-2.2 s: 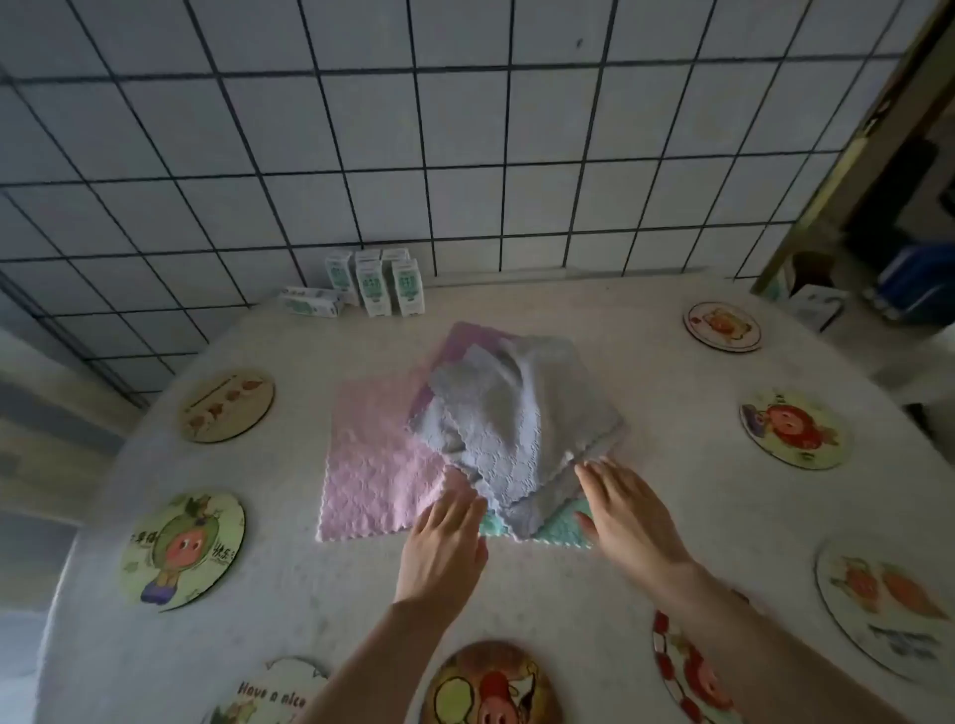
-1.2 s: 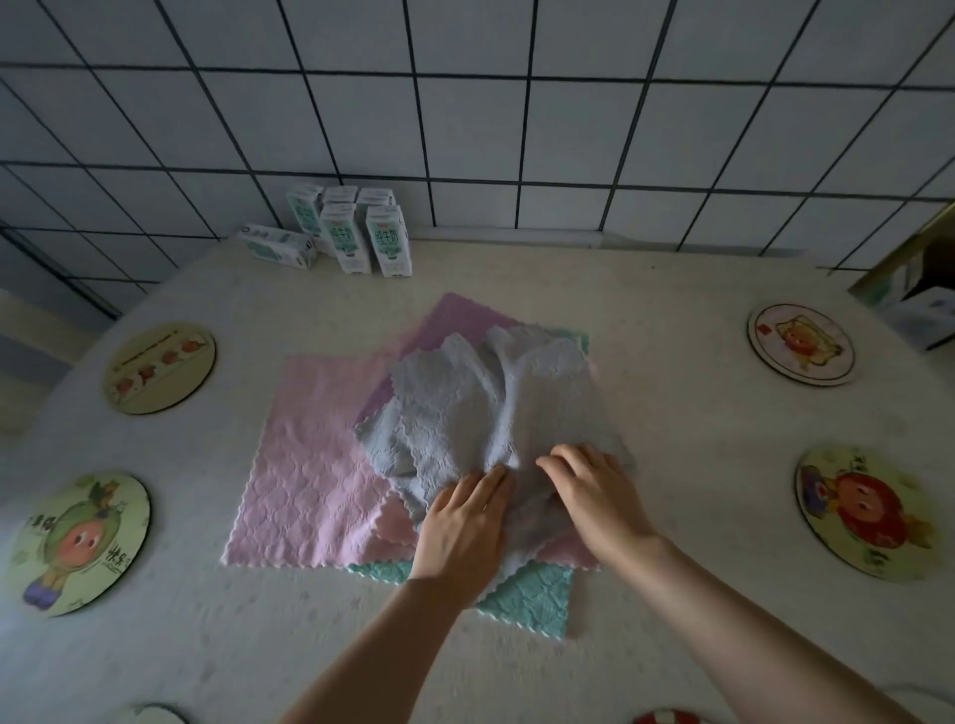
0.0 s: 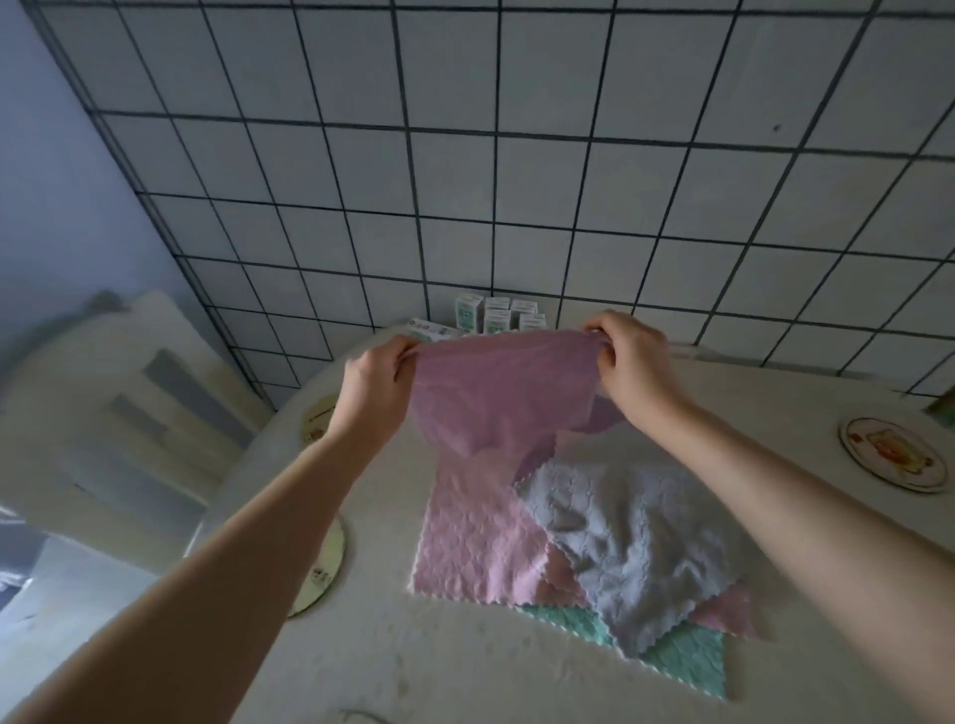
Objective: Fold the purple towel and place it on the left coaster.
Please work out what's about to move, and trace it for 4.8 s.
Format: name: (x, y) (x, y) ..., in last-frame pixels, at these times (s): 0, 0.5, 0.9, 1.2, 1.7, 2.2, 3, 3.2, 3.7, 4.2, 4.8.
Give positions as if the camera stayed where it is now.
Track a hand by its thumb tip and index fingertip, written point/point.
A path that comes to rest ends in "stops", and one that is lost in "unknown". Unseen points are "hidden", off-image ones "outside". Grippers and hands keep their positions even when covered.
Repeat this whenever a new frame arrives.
purple towel with gray reverse side: (507, 385) (360, 543) (335, 714) outside (359, 686) (358, 686) (356, 667) (361, 659) (360, 656) (359, 653) (316, 706)
left hand: (408, 352)/(419, 346) (220, 607)/(241, 581) outside outside (228, 650)/(236, 641) (236, 645)/(241, 644) (247, 605)/(247, 605) (241, 597)/(234, 584) outside/(308, 710) outside/(230, 690) outside
right hand: (611, 347)/(585, 328) (473, 613)/(443, 580) outside outside (463, 641)/(464, 656) (456, 630)/(463, 633) (451, 626)/(459, 632) (460, 620)/(466, 607) outside outside outside

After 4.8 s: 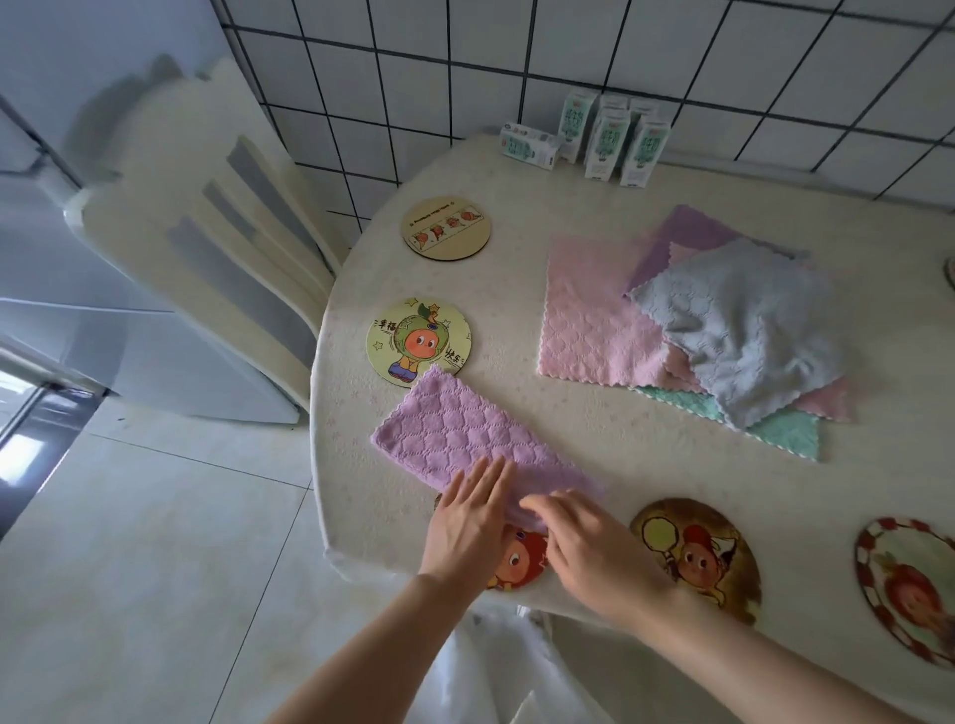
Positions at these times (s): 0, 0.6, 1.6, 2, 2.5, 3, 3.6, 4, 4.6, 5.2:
purple towel with gray reverse side: (477, 445) (493, 480) (448, 450) (447, 446) (445, 445) (448, 446) (451, 420) (451, 301) (446, 211) (448, 227)
left hand: (513, 523)/(509, 470) (506, 542)/(514, 506) (404, 452)/(409, 466) (375, 446)/(375, 455) (442, 479)/(423, 444) (386, 445)/(382, 446) (390, 439)/(389, 427) (396, 308)/(390, 300) (401, 203)/(395, 201) (382, 219)/(384, 213)
right hand: (550, 533)/(524, 506) (569, 464)/(502, 458) (458, 408)/(470, 408) (452, 392)/(461, 392) (479, 437)/(481, 408) (499, 429)/(507, 422) (503, 416)/(511, 410) (510, 304)/(513, 296) (491, 217)/(496, 212) (506, 237)/(506, 233)

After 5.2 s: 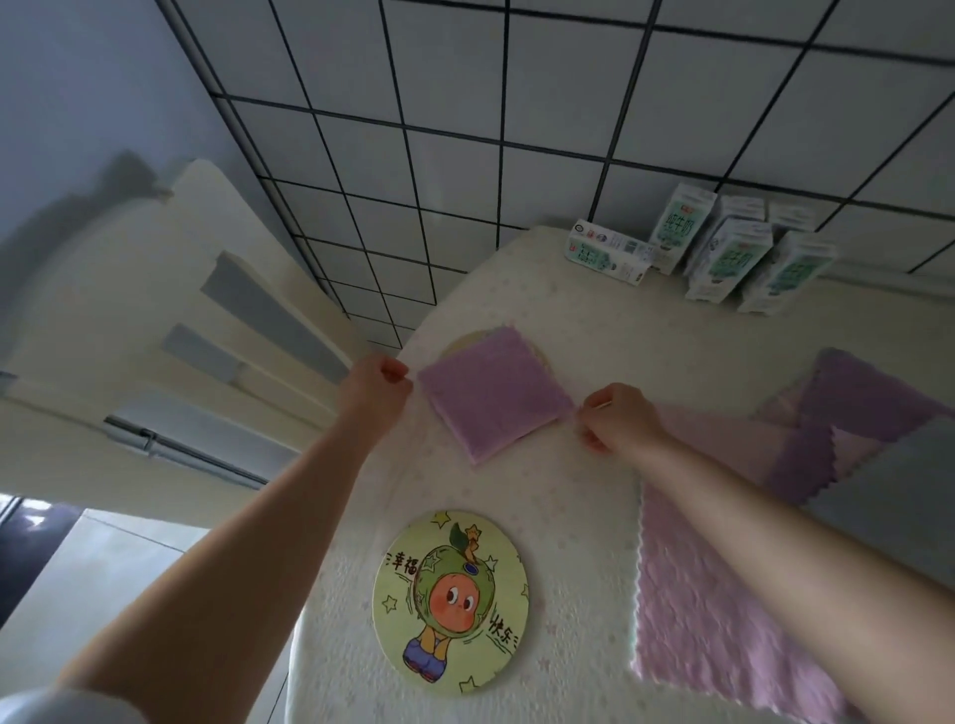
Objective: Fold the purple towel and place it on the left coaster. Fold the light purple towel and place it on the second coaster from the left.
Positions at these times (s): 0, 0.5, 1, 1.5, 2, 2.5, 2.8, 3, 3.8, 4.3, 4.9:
light purple towel with gray reverse side: (900, 500) (900, 500) (900, 500) (845, 521) (846, 524) (856, 514) (862, 493) (899, 473) (659, 505) (580, 722) outside
left hand: (404, 380)/(407, 371) (534, 506)/(542, 498) (880, 705)/(880, 681) outside (914, 721)/outside (918, 669)/(949, 660) (900, 538)/(899, 540) (939, 486)/(948, 477) outside outside outside
right hand: (581, 415)/(584, 416) (747, 583)/(740, 557) outside outside outside outside outside outside outside outside outside

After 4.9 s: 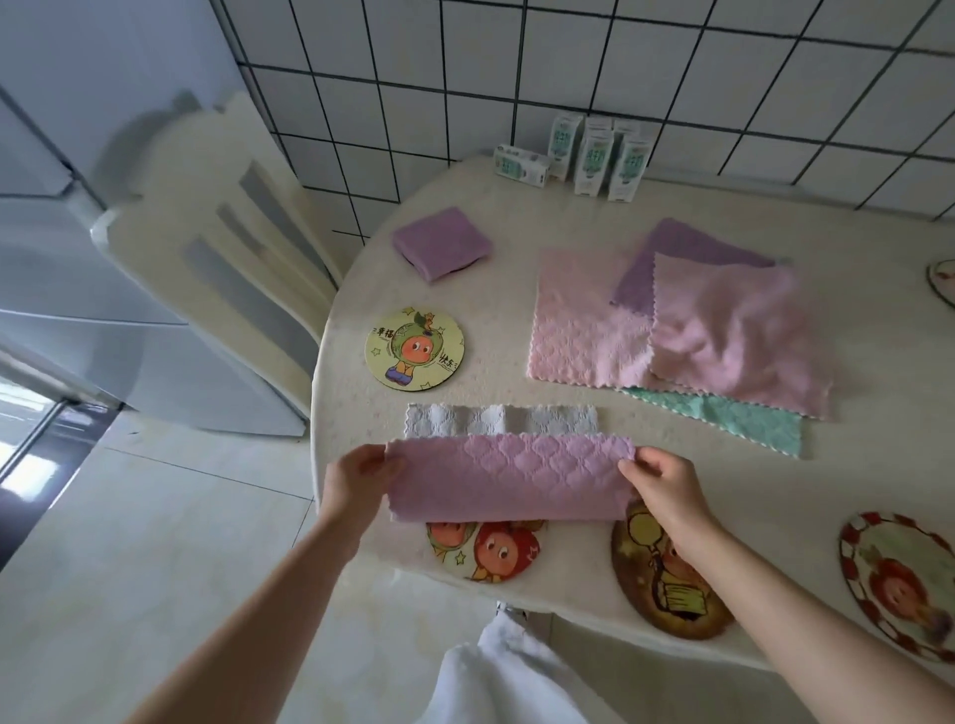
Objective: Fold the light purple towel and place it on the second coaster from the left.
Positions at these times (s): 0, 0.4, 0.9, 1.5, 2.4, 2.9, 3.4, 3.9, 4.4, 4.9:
light purple towel with gray reverse side: (507, 470) (507, 453) (505, 449) (506, 447) (509, 449) (528, 463) (529, 484) (486, 461) (484, 459) (478, 462)
left hand: (397, 464)/(400, 455) (403, 426)/(407, 423) (402, 416)/(400, 416) (504, 529)/(508, 478) (447, 531)/(430, 487) (572, 530)/(561, 490) (578, 533)/(560, 510) (478, 488)/(493, 491) (430, 468)/(427, 478) (414, 471)/(406, 480)
right hand: (621, 464)/(628, 482) (603, 436)/(605, 444) (596, 425)/(605, 435) (577, 519)/(550, 493) (624, 520)/(588, 499) (607, 521)/(594, 523) (610, 461)/(545, 470) (536, 453)/(546, 451) (489, 426)/(494, 413) (488, 420)/(490, 413)

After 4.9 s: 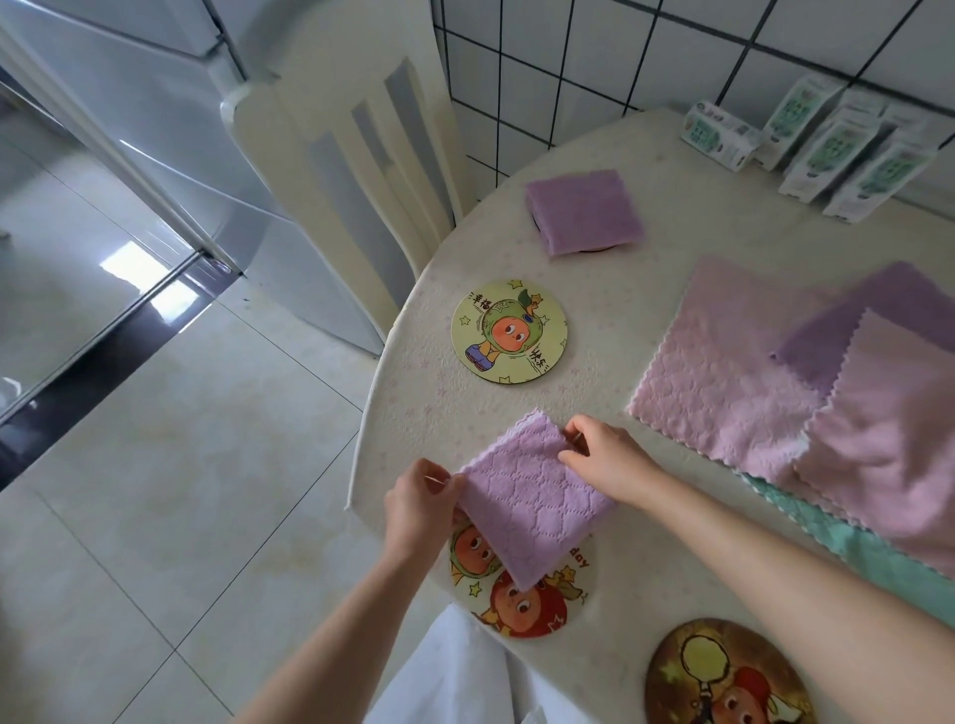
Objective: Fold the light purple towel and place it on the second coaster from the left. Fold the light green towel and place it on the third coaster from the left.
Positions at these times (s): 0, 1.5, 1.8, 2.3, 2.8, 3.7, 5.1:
light purple towel with gray reverse side: (533, 496) (537, 476) (528, 372) (506, 328) stops
light green towel with pink reverse side: (891, 440) (891, 440) (891, 440) (891, 440) (891, 440) (891, 440) outside
left hand: (460, 474)/(449, 480) (468, 456)/(462, 434) (464, 350)/(461, 332) (459, 298)/(456, 284) (472, 286)/(481, 270) (797, 477)/(828, 475) (897, 377)/(909, 378)
right hand: (561, 449)/(567, 440) (604, 488)/(618, 493) (595, 392)/(607, 386) (550, 363)/(556, 361) (588, 384)/(586, 381) (952, 570)/(951, 564) outside

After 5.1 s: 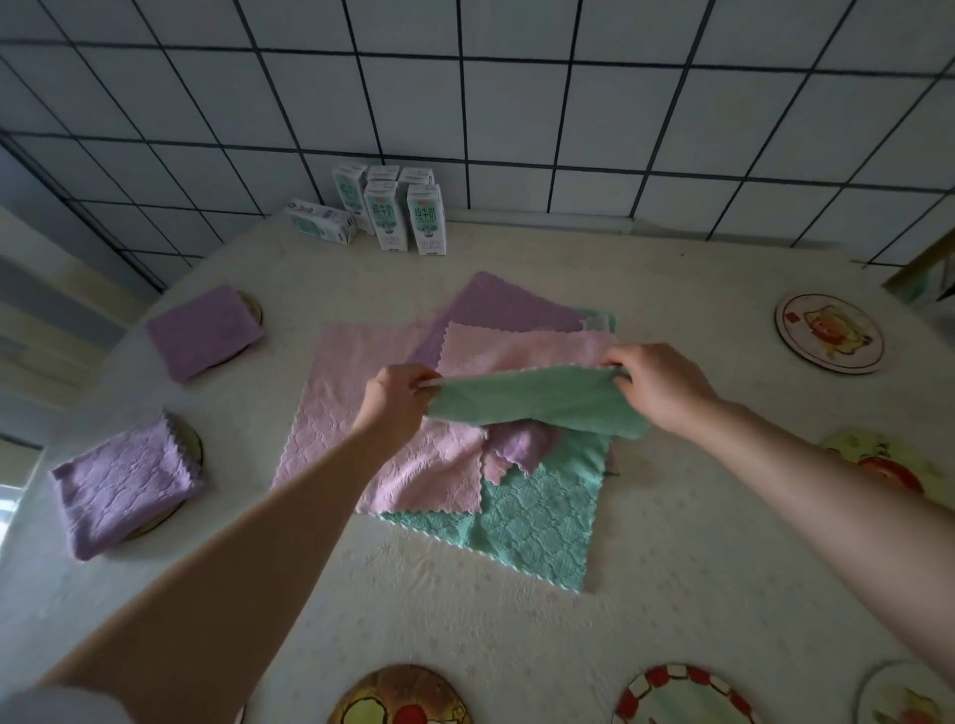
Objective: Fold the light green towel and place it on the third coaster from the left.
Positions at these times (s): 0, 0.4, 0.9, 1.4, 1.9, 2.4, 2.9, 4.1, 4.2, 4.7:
light green towel with pink reverse side: (531, 385) (509, 305) (326, 408) (264, 645) (275, 717) (320, 659) (332, 646) (323, 640) stops
left hand: (423, 386)/(438, 382) (366, 297)/(381, 278) (119, 407)/(149, 375) outside outside (170, 637)/(174, 640) (193, 596)/(197, 605) outside outside/(199, 722) outside/(214, 715)
right hand: (617, 374)/(597, 362) (606, 264)/(600, 259) (439, 413)/(416, 390) outside outside (426, 641)/(422, 653) (431, 609)/(437, 628) outside outside outside

